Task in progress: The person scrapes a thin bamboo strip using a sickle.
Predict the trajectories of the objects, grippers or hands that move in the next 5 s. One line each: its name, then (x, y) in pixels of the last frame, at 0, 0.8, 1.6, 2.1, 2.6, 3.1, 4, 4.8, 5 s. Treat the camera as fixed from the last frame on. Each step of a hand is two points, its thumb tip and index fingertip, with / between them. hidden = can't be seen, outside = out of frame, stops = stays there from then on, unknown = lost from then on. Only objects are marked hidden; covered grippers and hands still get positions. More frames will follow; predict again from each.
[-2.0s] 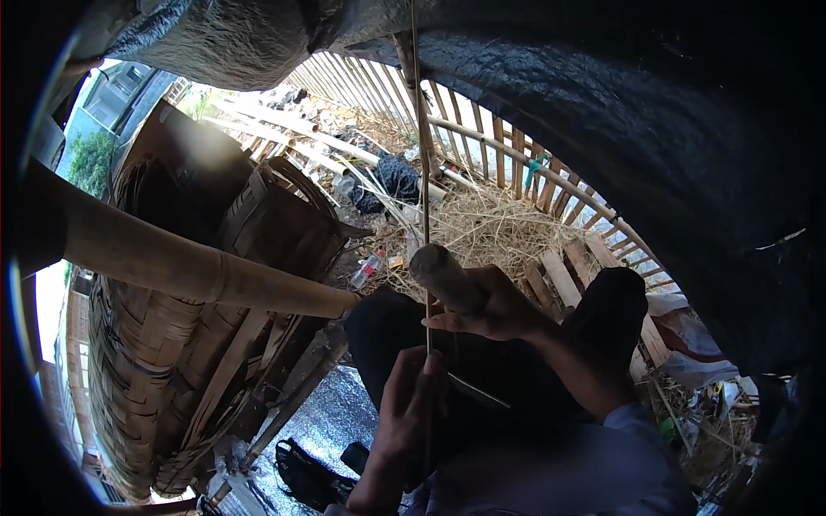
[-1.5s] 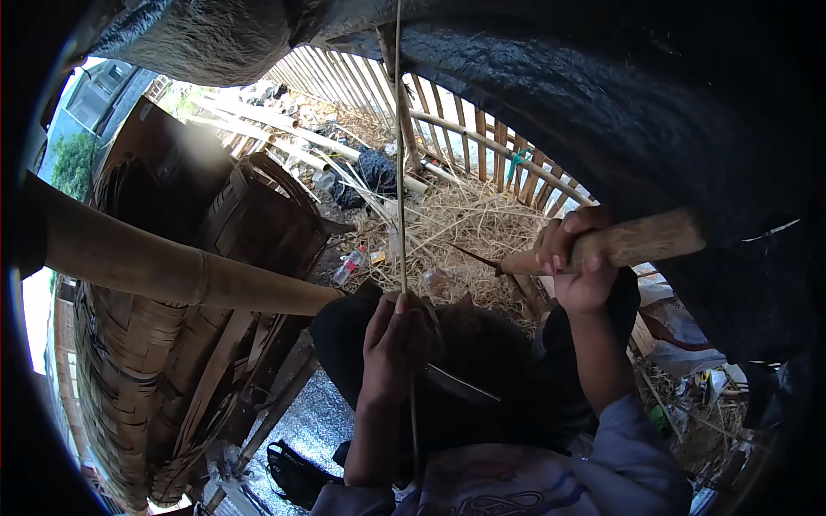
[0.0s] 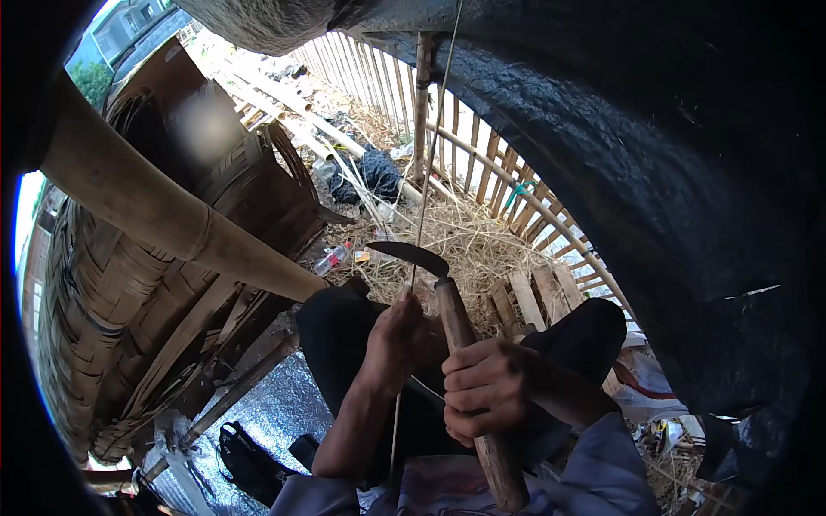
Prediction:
sickle with wooden handle: (462, 341) (458, 334) (464, 301) (494, 318) (470, 368) (471, 335) (475, 337) (484, 329) (478, 340)
thin bamboo strip: (416, 264) (415, 262) (421, 263) (418, 259) (424, 260) (421, 241) (430, 248) stops
right hand: (451, 429)/(462, 421) (448, 426)/(459, 414) (445, 377)/(447, 372) (466, 388)/(477, 381) (461, 458)/(474, 448) (458, 427)/(468, 416) (473, 423)/(480, 409) (476, 426)/(484, 410) (471, 437)/(481, 418)

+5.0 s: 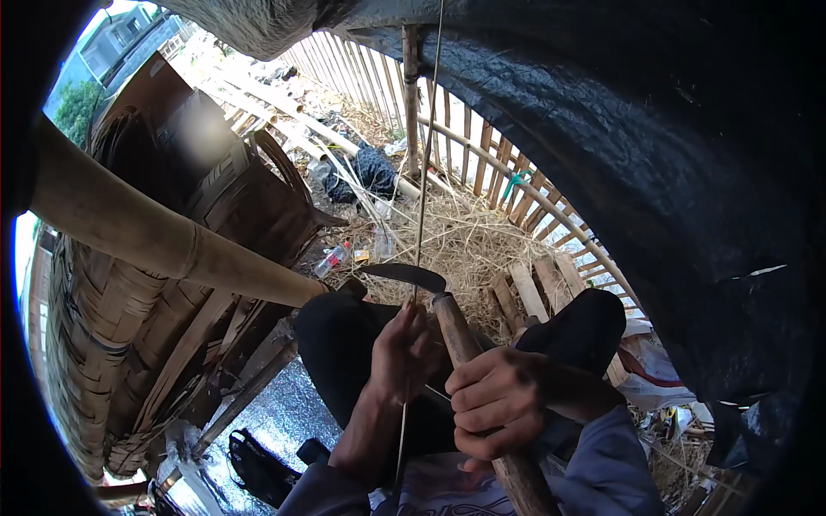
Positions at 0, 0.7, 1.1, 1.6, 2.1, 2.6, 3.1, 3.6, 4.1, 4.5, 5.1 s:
sickle with wooden handle: (466, 351) (476, 311) (492, 287) (473, 351) (480, 332) (472, 321) (455, 327) (477, 336) (502, 287) (482, 316) (483, 315)
thin bamboo strip: (418, 258) (423, 265) (432, 268) (431, 262) (431, 277) (423, 280) (412, 278) (429, 282) (436, 285) (425, 279) (423, 280)
left hand: (405, 304)/(408, 329) (413, 305)/(414, 330) (419, 309)/(419, 336) (421, 304)/(426, 331) (416, 301)/(420, 328) (416, 302)/(420, 328) (405, 299)/(414, 322) (421, 304)/(424, 329) stops
right hand: (460, 451)/(471, 431) (461, 407)/(473, 387) (475, 382)/(486, 362) (475, 440)/(482, 421) (476, 425)/(486, 411) (474, 403)/(482, 393) (445, 414)/(454, 397) (473, 430)/(481, 414) (472, 366)/(485, 354) (496, 402)/(503, 384) (494, 394)/(498, 377)

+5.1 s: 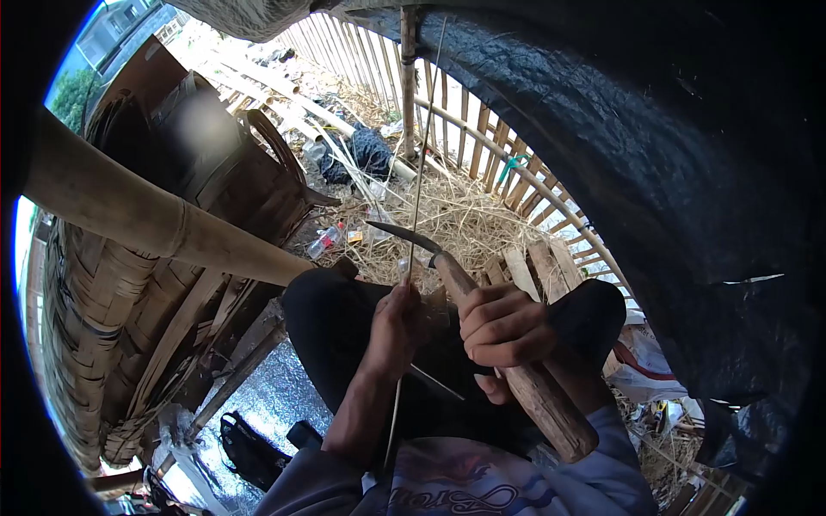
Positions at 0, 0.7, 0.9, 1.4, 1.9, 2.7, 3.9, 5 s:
sickle with wooden handle: (469, 294) (486, 274) (466, 312) (476, 327) (491, 278) (473, 294) (480, 237) (581, 270)
thin bamboo strip: (410, 258) (430, 262) (420, 259) (422, 266) (433, 260) (398, 257) (369, 283) (358, 238)
left hand: (405, 280)/(407, 311) (417, 284)/(421, 313) (407, 278)/(412, 307) (410, 280)/(414, 313) (421, 284)/(426, 308) (393, 276)/(402, 294) (392, 225)/(398, 224) (349, 200)/(365, 248)
right hand: (478, 377)/(483, 359) (466, 363)/(477, 354) (463, 404)/(470, 390) (467, 423)/(474, 410) (461, 371)/(475, 356) (482, 334)/(480, 303) (466, 233)/(469, 227) (586, 240)/(578, 242)

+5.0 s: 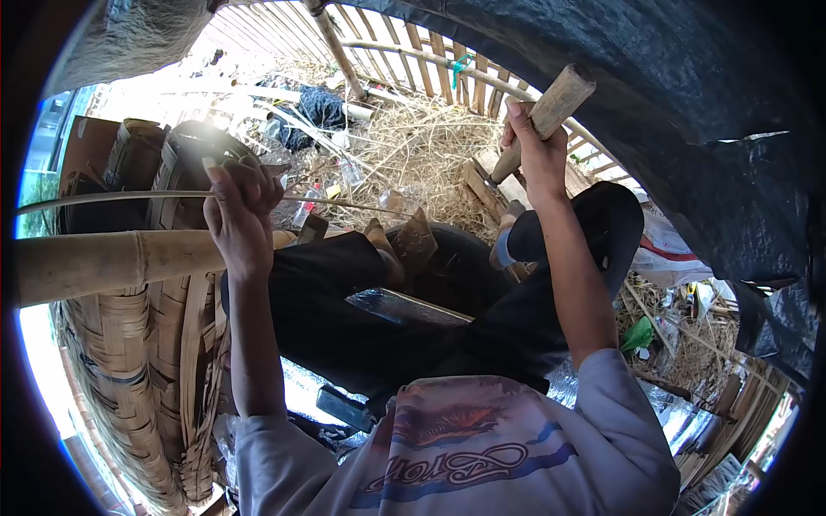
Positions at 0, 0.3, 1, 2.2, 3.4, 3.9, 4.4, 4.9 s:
sickle with wooden handle: (523, 144) (510, 139) (485, 160) (443, 198) (436, 190) stops
thin bamboo strip: (232, 195) (233, 212) (255, 231) (306, 218) (317, 213) (310, 218) (310, 218) (324, 218)
left hand: (209, 167)/(246, 201) (167, 195)/(218, 218) (144, 237)/(187, 217) (173, 243)/(227, 250) (201, 244)/(261, 256) (196, 252)/(254, 263) (204, 250)/(258, 259) (220, 233)/(271, 249)
right hand: (514, 107)/(509, 114) (496, 103)/(496, 110) (483, 119)/(484, 124) (434, 183)/(442, 180) (421, 186)/(424, 187) (423, 172)/(429, 174) stops

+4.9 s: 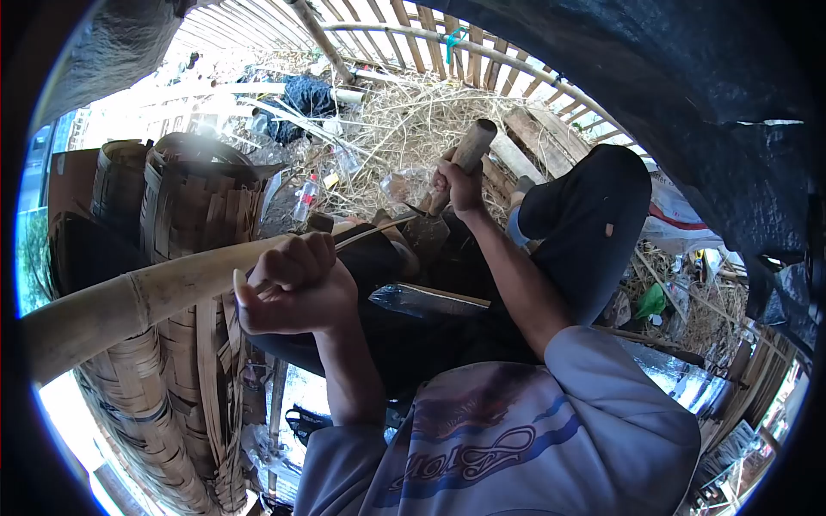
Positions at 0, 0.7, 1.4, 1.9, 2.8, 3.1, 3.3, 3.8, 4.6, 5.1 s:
sickle with wooden handle: (450, 181) (443, 185) (453, 175) (450, 175) (448, 176) (454, 180) (446, 176) (465, 169) (454, 178) (455, 176)
right hand: (441, 162)/(445, 162) (435, 175)/(439, 179) (437, 161)/(441, 165) (442, 163)/(444, 165) (432, 172)/(436, 173) (440, 187)/(443, 184) (429, 174)/(433, 172) (455, 155)/(455, 169) (443, 165)/(445, 166) (446, 162)/(448, 163)

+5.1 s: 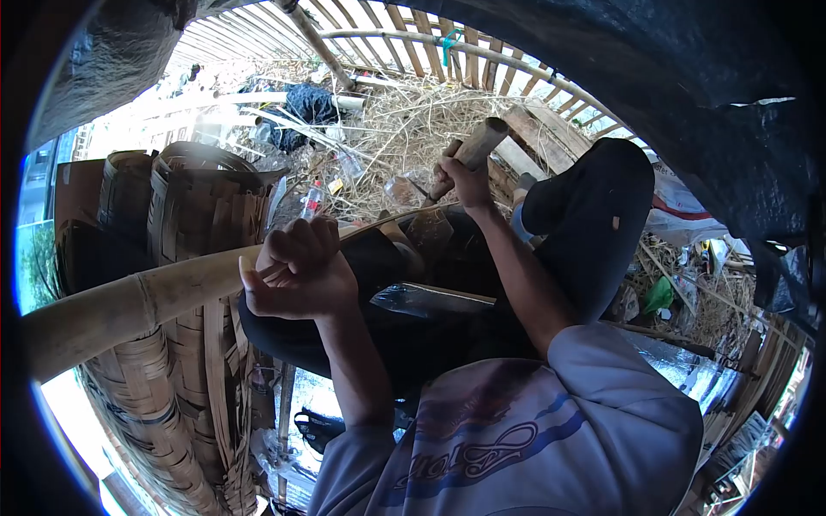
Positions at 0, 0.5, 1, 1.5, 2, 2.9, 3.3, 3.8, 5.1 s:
sickle with wooden handle: (453, 172) (449, 175) (462, 176) (457, 185) (463, 153) (456, 177) (459, 175) (462, 175) (467, 176)
thin bamboo strip: (351, 233) (346, 235) (344, 236) (359, 236) (365, 235) (375, 232) (371, 232) (362, 230) (340, 242)
left hand: (239, 263)/(295, 270) (239, 266)/(292, 272) (236, 271)/(289, 275) (249, 281)/(304, 282) (245, 302)/(309, 286) (253, 287)/(307, 283) (260, 292)/(311, 287) (256, 290)/(307, 284) (219, 281)/(289, 280)
right hand: (444, 159)/(445, 159) (433, 167)/(435, 170) (448, 170)/(453, 185) (442, 180)/(445, 192) (440, 153)/(451, 161) (437, 162)/(444, 170) (447, 158)/(454, 167) (450, 159)/(455, 173) (459, 149)/(466, 162)

